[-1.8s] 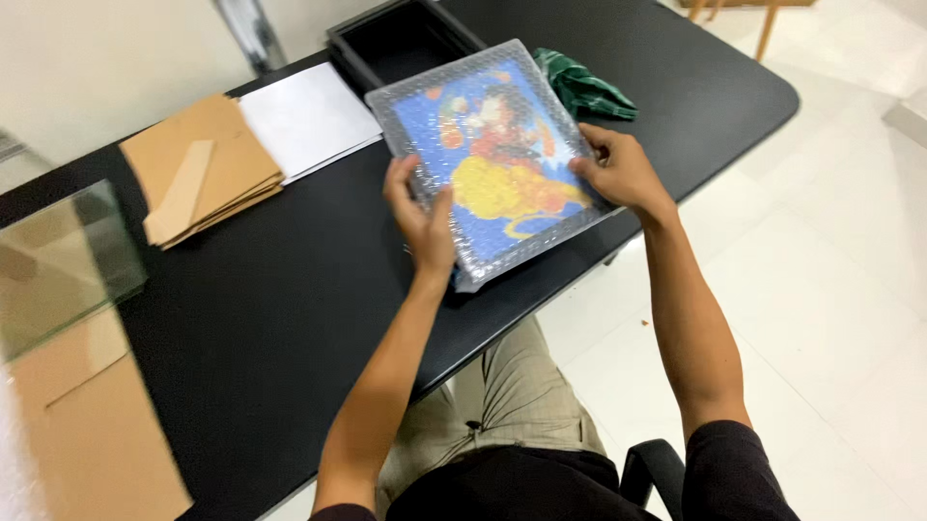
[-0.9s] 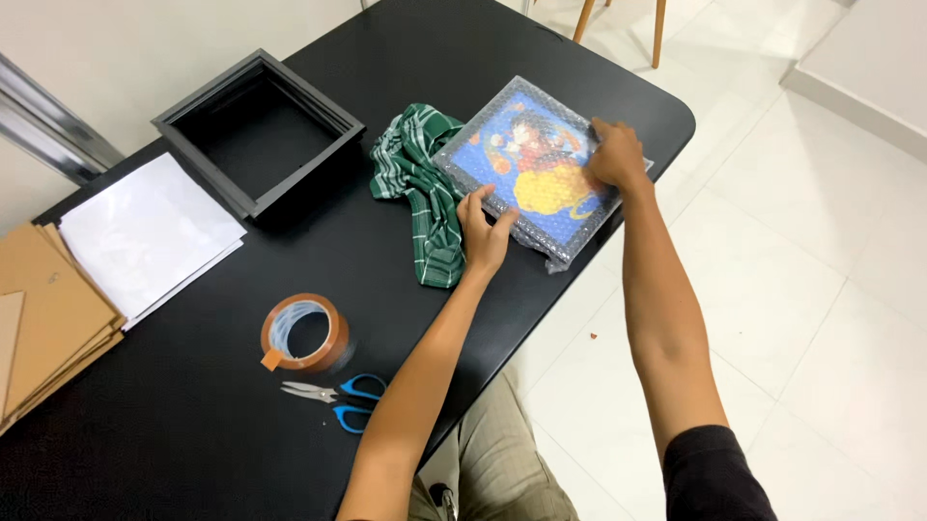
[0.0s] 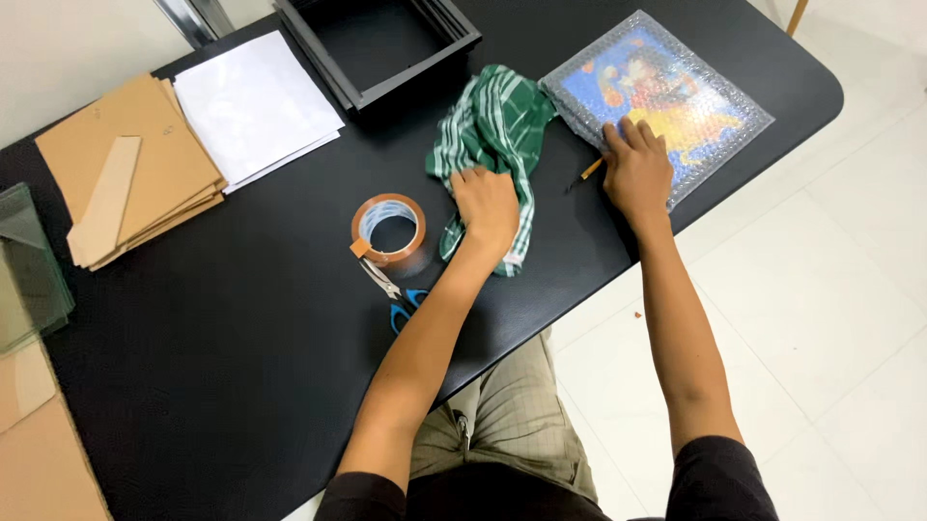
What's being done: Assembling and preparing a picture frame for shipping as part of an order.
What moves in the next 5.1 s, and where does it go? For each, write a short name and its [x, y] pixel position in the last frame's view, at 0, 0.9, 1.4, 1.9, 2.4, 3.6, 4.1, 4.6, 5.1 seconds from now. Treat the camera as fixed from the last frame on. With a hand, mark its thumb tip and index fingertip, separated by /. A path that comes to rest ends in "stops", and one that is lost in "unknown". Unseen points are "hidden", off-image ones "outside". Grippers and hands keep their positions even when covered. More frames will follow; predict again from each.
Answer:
green plaid cloth: [492, 152] [513, 234] [488, 247] [468, 256] [459, 170] [405, 211] stops
small wooden-handled tool: [587, 172] [542, 132] [519, 112] [539, 118] stops
left hand: [488, 198]/[493, 206] [511, 198]/[509, 182] [505, 231]/[473, 197] [466, 185]/[451, 181] [341, 287]/[339, 273] outside outside [9, 388]/outside outside
right hand: [604, 151]/[604, 122] [562, 123]/[556, 124] [533, 123]/[532, 109] [473, 247]/[470, 177] [453, 175]/[449, 118] outside/[14, 395] [7, 378]/[3, 333] [41, 374]/[26, 329] outside

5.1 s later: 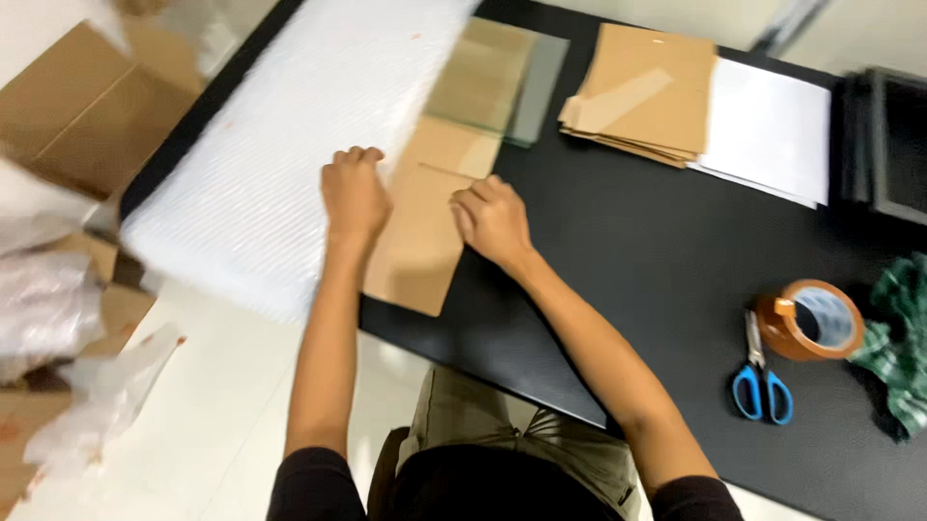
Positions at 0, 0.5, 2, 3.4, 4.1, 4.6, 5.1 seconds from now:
brown packing tape roll: [811, 320] [811, 320] [811, 320] outside outside stops
blue-handled scissors: [759, 373] [759, 373] [759, 373] outside outside stops
bubble wrap sheet: [301, 145] [325, 143] [504, 263] [608, 270] [634, 283] [637, 283] [656, 272]
left hand: [368, 186]/[383, 161] [299, 226]/[305, 218] [501, 233]/[480, 181] [792, 370]/[792, 315] [589, 220]/[552, 182] [584, 223]/[547, 188] [650, 171]/[637, 125]
right hand: [451, 207]/[454, 201] [336, 242]/[353, 241] [594, 272]/[619, 235] outside [808, 339]/[876, 303] [751, 282]/[804, 252] [741, 208]/[772, 185]

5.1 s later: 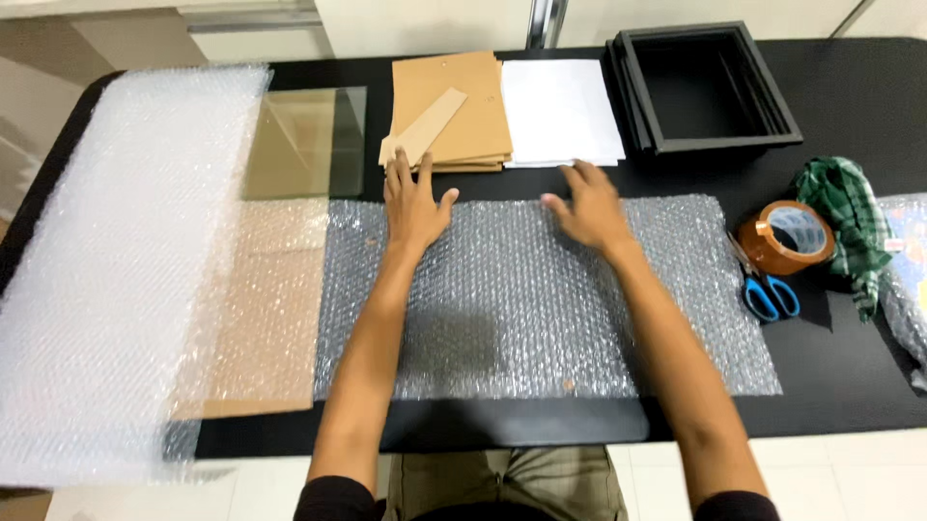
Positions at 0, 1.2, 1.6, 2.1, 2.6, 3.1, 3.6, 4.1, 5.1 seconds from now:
brown backing board with stand: [449, 109] [452, 130] [459, 133] [463, 114] stops
black picture frame: [708, 85] [708, 85] [708, 85] [708, 85] [704, 77] [701, 76] [637, 145] [614, 253] [601, 278]
left hand: [455, 191]/[427, 155] [403, 178]/[371, 156] [411, 170]/[388, 145] [502, 169]/[492, 139] [641, 193]/[644, 176] [606, 145]/[613, 141] [558, 203]/[551, 184] [552, 283]/[534, 283] [574, 340]/[549, 336]
right hand: [544, 195]/[562, 166] [517, 171]/[522, 145] [526, 162]/[535, 137] [607, 153]/[602, 145] [703, 123]/[690, 144] [684, 140]/[674, 153] [752, 231]/[704, 231] [676, 258]/[682, 254] [666, 247]/[672, 238]

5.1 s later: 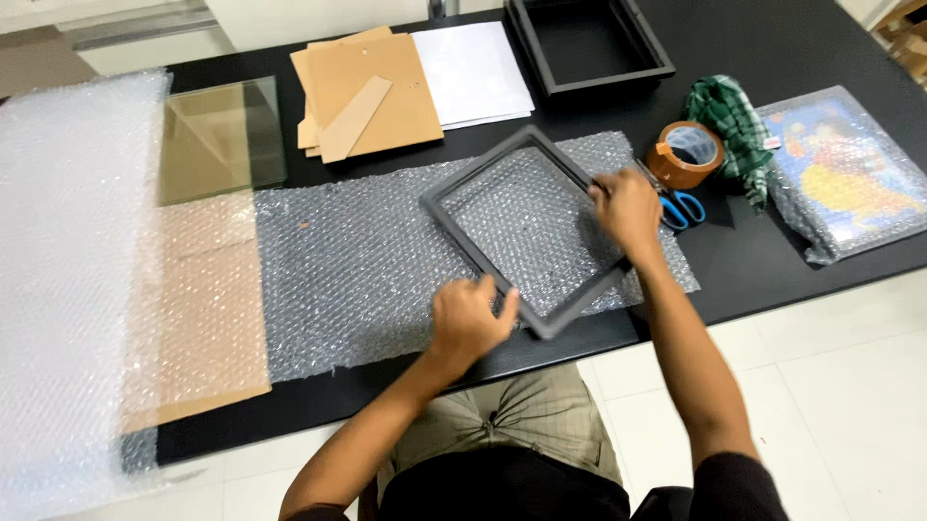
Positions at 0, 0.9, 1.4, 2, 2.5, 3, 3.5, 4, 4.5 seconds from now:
bubble wrap sheet: [398, 272] [398, 272] [409, 258] [359, 284] [333, 276] [327, 278] [346, 277] [340, 281] [331, 280]
black picture frame: [533, 232] [481, 238] [477, 244] [448, 250] [442, 246] [419, 254] [437, 247] [419, 252] [419, 252]
left hand: [515, 294]/[493, 296] [516, 304]/[499, 306] [398, 242]/[378, 230] [373, 249]/[355, 236] [372, 248]/[355, 234] [340, 256]/[325, 241] [360, 252]/[343, 232] [402, 231]/[416, 252] [373, 261]/[356, 251]
right hand: [588, 191]/[593, 182] [505, 159]/[498, 141] [635, 222]/[653, 219] [532, 205]/[538, 149] [405, 253]/[399, 223] [460, 238]/[479, 194] [519, 170]/[512, 160] [431, 235]/[438, 199] [450, 255]/[454, 212]

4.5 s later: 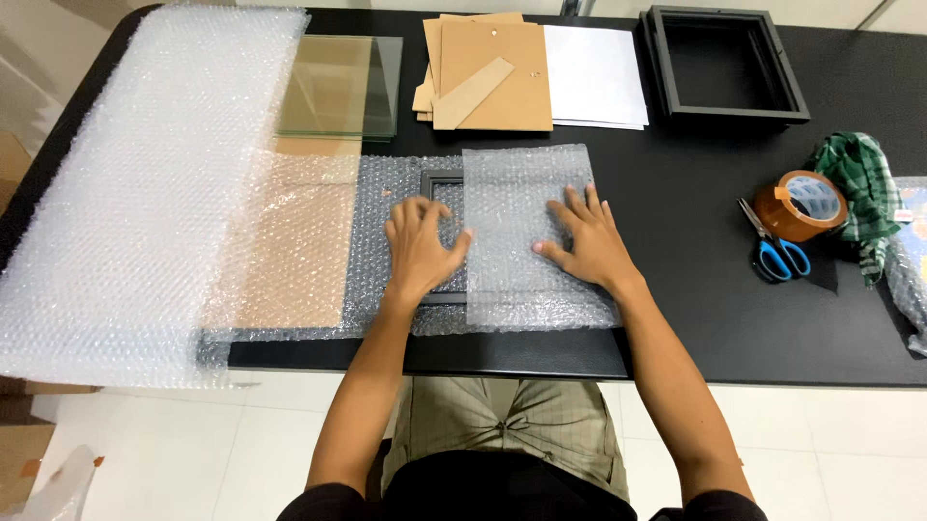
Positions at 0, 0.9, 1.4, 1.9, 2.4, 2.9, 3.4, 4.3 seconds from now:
bubble wrap sheet: [413, 243] [422, 250] [489, 251] [493, 237] stops
left hand: [463, 234]/[448, 221] [443, 225]/[434, 200] [433, 230]/[432, 199] [440, 221]/[433, 198] [472, 210]/[457, 173] [412, 192]/[427, 155] [437, 225]/[433, 201] [485, 190]/[475, 168]
right hand: [536, 248]/[549, 207] [480, 307]/[485, 290] [767, 249]/[768, 246] [578, 209]/[603, 195] [513, 203]/[521, 167] [505, 179]/[504, 177] [515, 179]/[504, 173] [538, 300]/[543, 294]

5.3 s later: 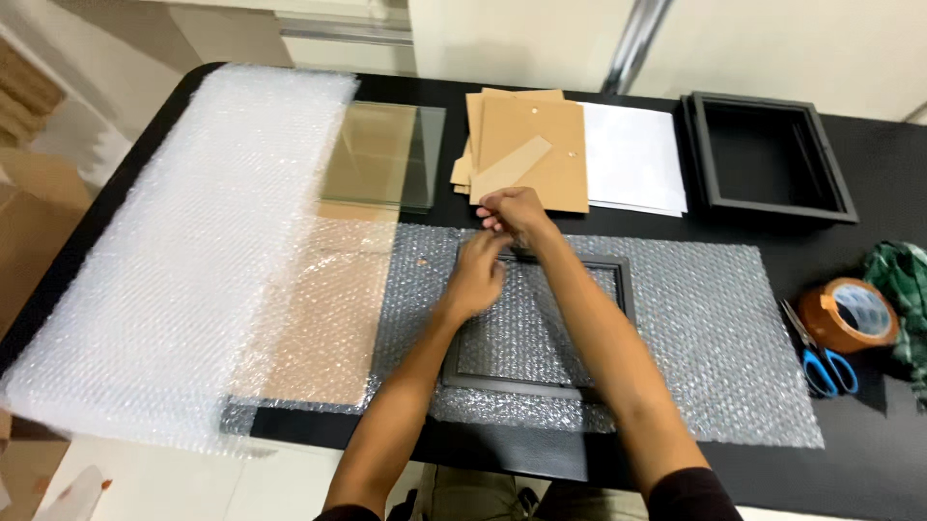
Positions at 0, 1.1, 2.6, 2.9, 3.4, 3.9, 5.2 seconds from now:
green plaid cloth: [902, 304] hidden [900, 287] outside [757, 310] [690, 274] [704, 229]
clear glass pane: [384, 155] [381, 152] [854, 309] [887, 321] [869, 283] [792, 239] [776, 283]
left hand: [503, 262]/[515, 239] [421, 232]/[407, 220] [739, 350]/[728, 324] [751, 357]/[742, 332] [716, 348]/[702, 325] [649, 328]/[658, 299] [683, 331]/[669, 305]
right hand: [483, 202]/[481, 202] [431, 183]/[438, 198] [886, 351]/[910, 322] outside [840, 315]/[854, 312] [699, 339]/[713, 279] [691, 247]/[690, 226]

